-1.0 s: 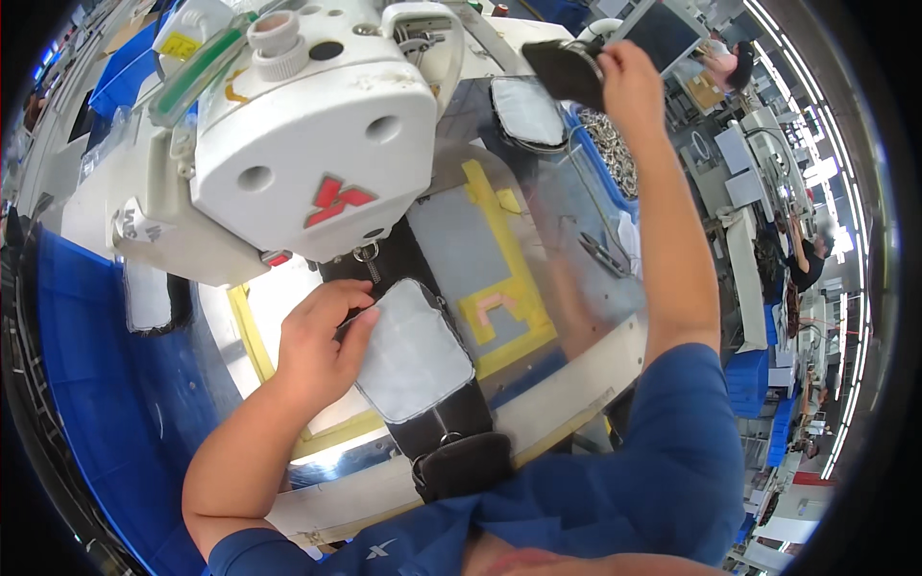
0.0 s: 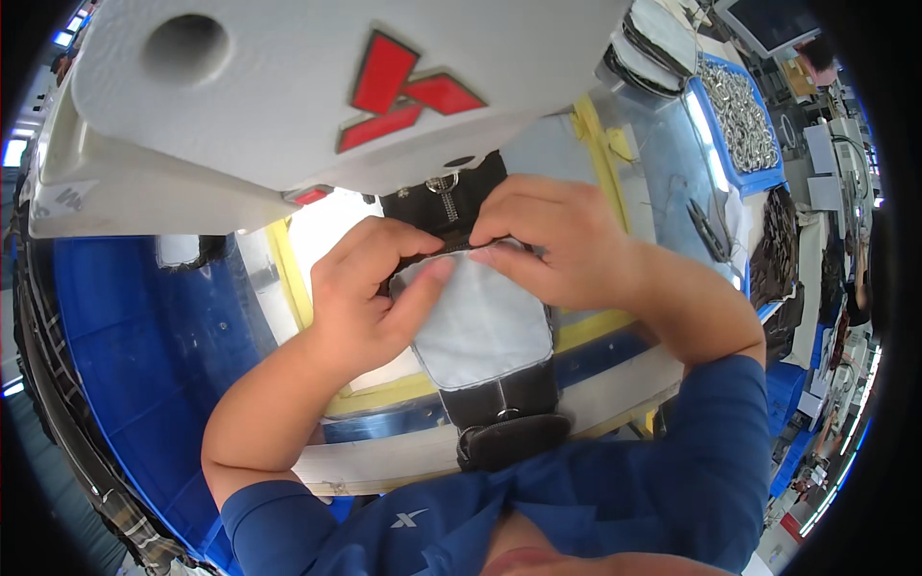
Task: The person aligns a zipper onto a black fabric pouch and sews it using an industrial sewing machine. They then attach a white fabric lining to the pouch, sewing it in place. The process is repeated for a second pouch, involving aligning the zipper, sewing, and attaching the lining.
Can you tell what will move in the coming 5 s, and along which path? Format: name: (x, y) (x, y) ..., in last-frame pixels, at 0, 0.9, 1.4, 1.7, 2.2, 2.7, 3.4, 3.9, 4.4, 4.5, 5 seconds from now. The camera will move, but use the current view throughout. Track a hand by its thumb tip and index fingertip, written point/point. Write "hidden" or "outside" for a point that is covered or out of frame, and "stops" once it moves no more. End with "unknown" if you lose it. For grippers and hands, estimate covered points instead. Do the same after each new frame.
white-lined fabric pouch panel: (480, 317) (479, 320) (476, 324) (471, 307) (460, 241) (449, 227) (447, 228) (451, 229) (446, 232) (445, 229) (439, 228)
black zippered pouch body: (503, 399) (503, 399) (503, 399) (503, 397) (489, 358) (483, 352) (485, 354) (491, 352) (489, 355) stops
left hand: (437, 263)/(431, 247) (439, 266)/(438, 255) (437, 261)/(436, 253) (417, 233)/(405, 232) (379, 193)/(372, 169) (371, 179)/(363, 166) (371, 183)/(363, 156) (374, 180)/(373, 160) (363, 192)/(361, 167) (361, 188)/(360, 165) (346, 179)/(342, 166)
right hand: (487, 252)/(483, 240) (475, 254)/(473, 246) (476, 248)/(479, 243) (468, 221)/(472, 209) (455, 164)/(475, 161) (441, 159)/(459, 154) (447, 155)/(465, 150) (457, 155)/(475, 151) (459, 161)/(478, 161) stops

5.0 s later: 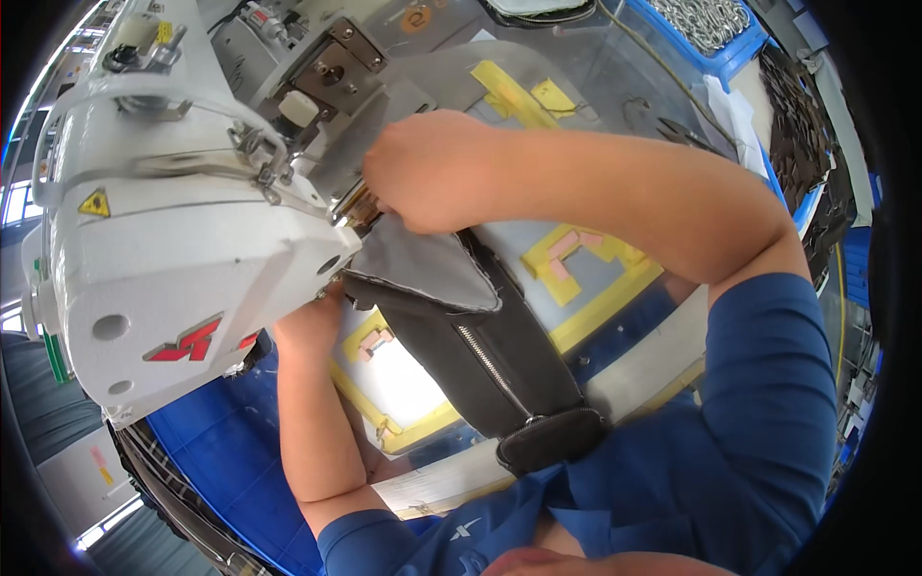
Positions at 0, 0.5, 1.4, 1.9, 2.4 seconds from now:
white-lined fabric pouch panel: (421, 265) (443, 258) (413, 287) stops
black zippered pouch body: (493, 370) (496, 375) (484, 401) stops
left hand: (329, 254)/(320, 246) (428, 336)/(382, 306) (453, 342)/(419, 335) (456, 345)/(427, 324) (457, 357)/(427, 326)
right hand: (404, 208)/(418, 197) (413, 194)/(423, 181) (405, 205)/(387, 201) (399, 213)/(398, 192) (402, 210)/(385, 196)

